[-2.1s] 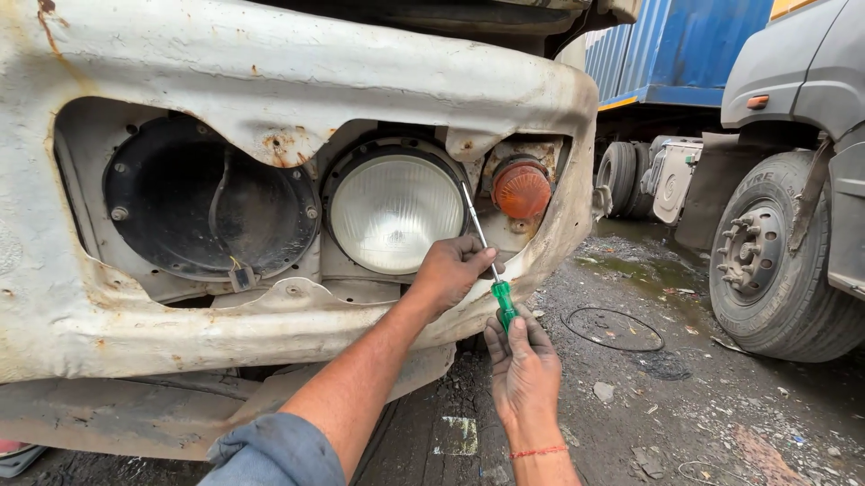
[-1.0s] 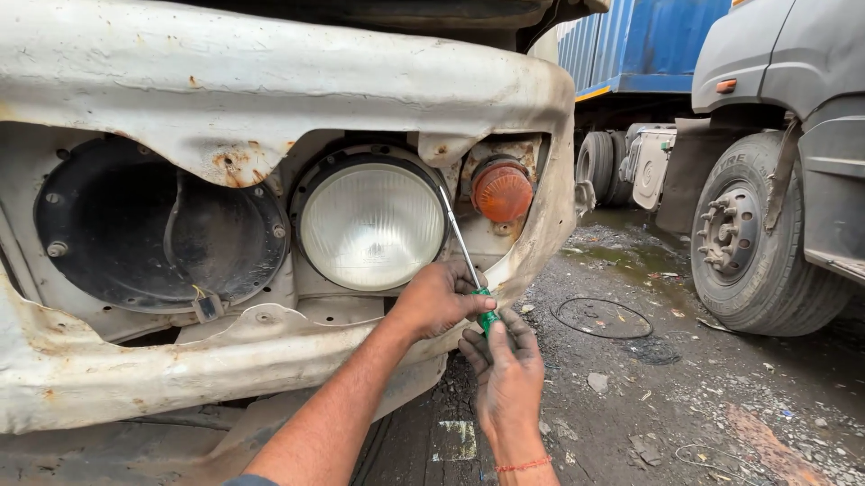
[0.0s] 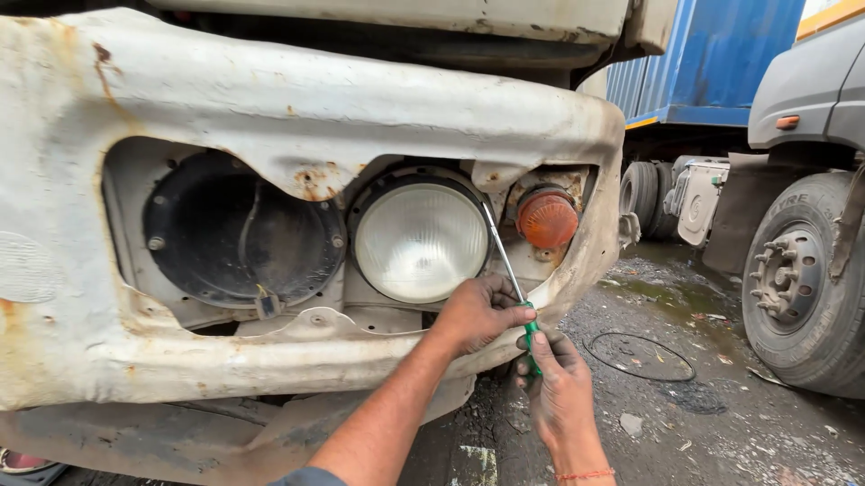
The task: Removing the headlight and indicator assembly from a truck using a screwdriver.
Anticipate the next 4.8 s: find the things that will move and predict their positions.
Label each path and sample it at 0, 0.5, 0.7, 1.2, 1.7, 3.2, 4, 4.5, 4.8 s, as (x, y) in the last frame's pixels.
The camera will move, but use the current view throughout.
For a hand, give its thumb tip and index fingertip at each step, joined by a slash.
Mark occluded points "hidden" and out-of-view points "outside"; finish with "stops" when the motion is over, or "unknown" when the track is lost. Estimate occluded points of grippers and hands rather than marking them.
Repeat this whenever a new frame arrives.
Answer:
green-handled screwdriver: (522, 300) (585, 319) (580, 375) (493, 327) (496, 319) (543, 415) (466, 445) (474, 444) (480, 440)
round glass headlight: (420, 240) (420, 240) (420, 239) (436, 244) (436, 240) (466, 372) (452, 361) stops
headlight connector with wires: hidden hidden hidden hidden hidden (435, 290) (434, 280) (417, 285) (414, 283)
left hand: (533, 318)/(518, 306) (414, 314)/(396, 295) (384, 308)/(346, 277) (391, 261)/(357, 205) (391, 241)/(366, 196) (359, 439)/(366, 414) (432, 273)/(425, 287) (427, 279)/(437, 291) (428, 278)/(436, 287)
right hand: (541, 337)/(536, 334) (629, 337)/(636, 327) (609, 312)/(607, 313) (449, 254)/(481, 249) (445, 255)/(482, 248) (494, 418)/(509, 366) (411, 441)/(458, 392) (410, 454)/(455, 405) (415, 452)/(460, 407)

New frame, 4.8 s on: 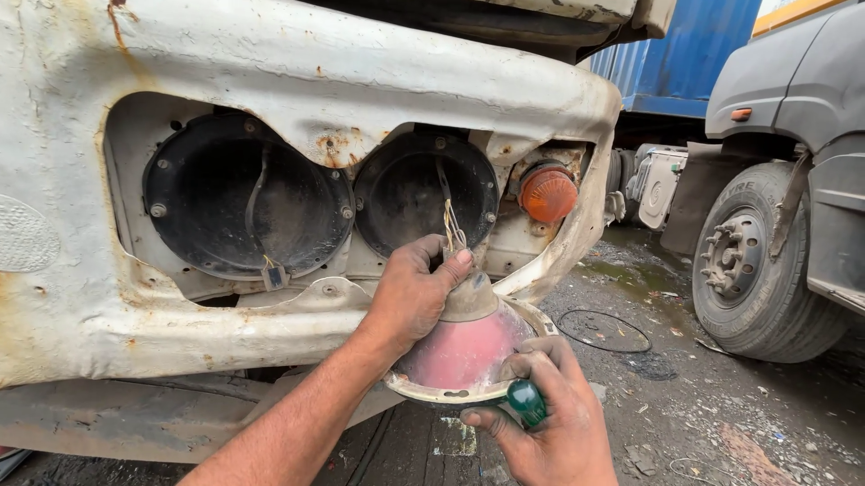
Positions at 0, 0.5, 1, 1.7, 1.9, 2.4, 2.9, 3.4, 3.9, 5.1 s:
green-handled screwdriver: (527, 404) (528, 405) (518, 390) (501, 449) (489, 478) (482, 479) (488, 481) outside outside (514, 357)
round glass headlight: (466, 346) (469, 351) (463, 339) (438, 376) (438, 389) (437, 391) (439, 396) (434, 417) (426, 418) (430, 393)
headlight connector with wires: (457, 259) (458, 261) (456, 256) (397, 255) (464, 286) stops
left hand: (470, 254)/(472, 264) (471, 251)/(472, 261) (469, 246)/(470, 253) (394, 241)/(405, 252) (411, 295)/(393, 278) (460, 322)/(441, 312) (462, 325)/(437, 320) (461, 331)/(441, 326) (371, 367)/(356, 367) (379, 351)/(360, 336)
right hand: (465, 417)/(506, 374) (468, 414)/(507, 374) (460, 405)/(502, 365) (454, 456)/(483, 431) (460, 470)/(476, 451) (463, 465)/(481, 457) (473, 477)/(481, 461) outside/(492, 480) outside (443, 314)/(475, 346)

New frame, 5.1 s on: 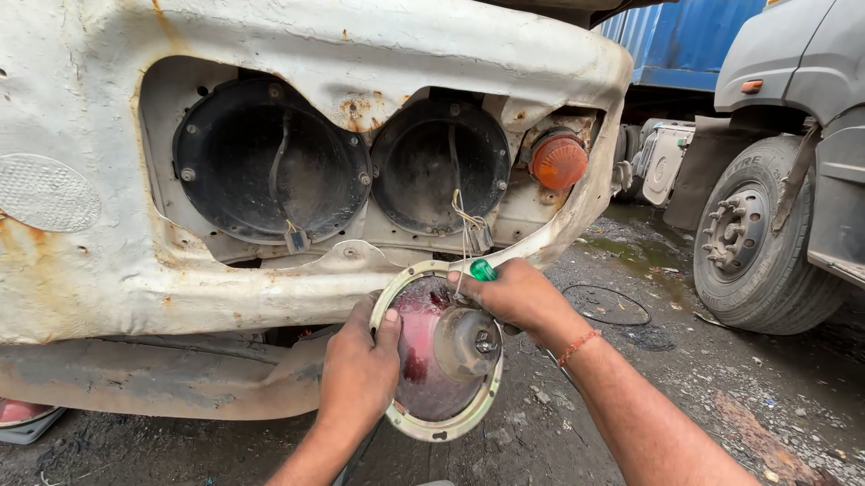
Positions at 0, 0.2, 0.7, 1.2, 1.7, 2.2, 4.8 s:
green-handled screwdriver: (520, 317) (516, 322) (533, 342) (587, 342) (491, 436) outside (478, 388)
round glass headlight: (439, 351) (438, 354) (445, 374) (420, 432) (386, 482) outside hidden
left hand: (391, 311)/(371, 299) (397, 318)/(380, 300) (387, 319)/(372, 312) (356, 402)/(345, 395) (353, 431)/(355, 425) outside (414, 444)/(405, 425)
right hand: (452, 277)/(483, 308) (446, 287)/(476, 314) (459, 313)/(468, 305) (521, 287)/(532, 295) (458, 438)/(477, 437) (423, 480)/(435, 483) (544, 368)/(526, 356)

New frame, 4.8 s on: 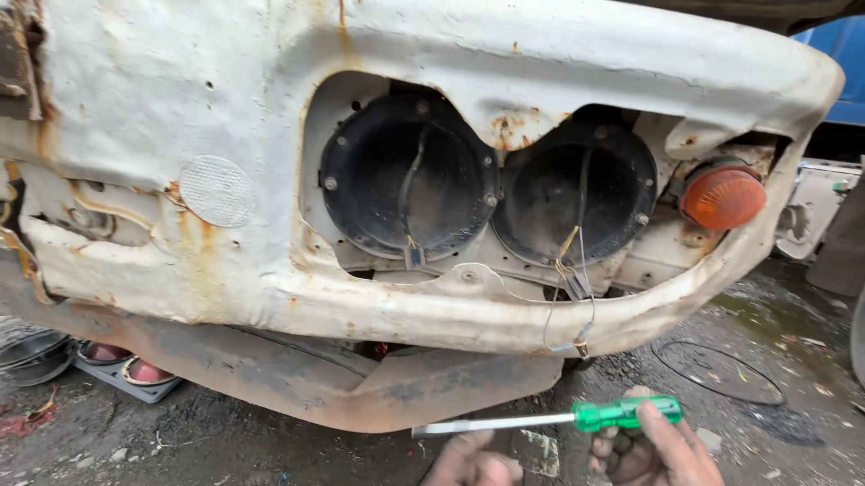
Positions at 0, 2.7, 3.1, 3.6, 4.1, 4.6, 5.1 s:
green-handled screwdriver: (568, 417) (704, 343) (702, 287) (696, 273) (695, 261) (697, 257) (691, 262)
left hand: (494, 459)/(486, 437) (478, 393)/(464, 381) (659, 214)/(674, 230) (658, 209)/(664, 211) (653, 207)/(658, 211) (655, 204)/(656, 207) (650, 205)/(662, 213)
right hand: (651, 411)/(628, 394) (762, 403)/(753, 394) (726, 350)/(766, 340) (724, 323)/(760, 302) (732, 307)/(759, 287) (758, 291)/(735, 288) (738, 273)/(721, 285)

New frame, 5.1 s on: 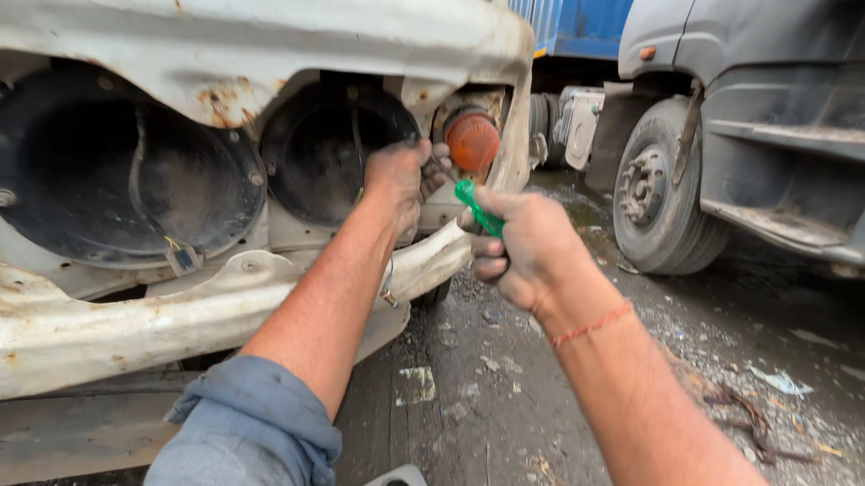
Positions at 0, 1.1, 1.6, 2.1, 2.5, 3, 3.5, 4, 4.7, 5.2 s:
green-handled screwdriver: (461, 186) (451, 179) (449, 167) (446, 186) stops
left hand: (426, 139)/(438, 145) (436, 149)/(438, 163) (439, 145)/(443, 163) (440, 149)/(442, 168) (439, 157)/(449, 171) (434, 149)/(447, 164) (436, 151)/(439, 169) (430, 153)/(441, 162) (430, 155)/(443, 165) (424, 151)/(439, 161)
right hand: (482, 188)/(473, 203) (454, 187)/(451, 177) (462, 218)/(458, 174) (450, 195)/(440, 199) (449, 222)/(439, 177) (447, 211)/(451, 186) (454, 192)/(440, 197) (425, 211)/(440, 184) (445, 215)/(453, 176) (448, 222)/(444, 187)

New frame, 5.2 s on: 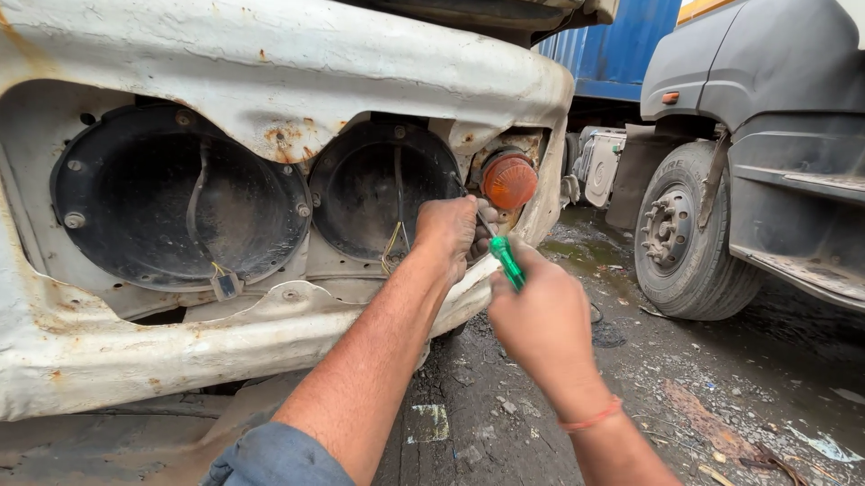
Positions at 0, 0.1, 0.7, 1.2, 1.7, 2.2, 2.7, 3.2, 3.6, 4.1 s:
right hand: (503, 274)/(499, 239) (507, 275)/(507, 230) (507, 274)/(503, 235) (497, 274)/(500, 245) (502, 259)/(500, 247) (497, 259)/(503, 238) (506, 267)/(508, 245) (515, 264)/(503, 252) (506, 261)/(500, 252) (486, 270)/(507, 245)

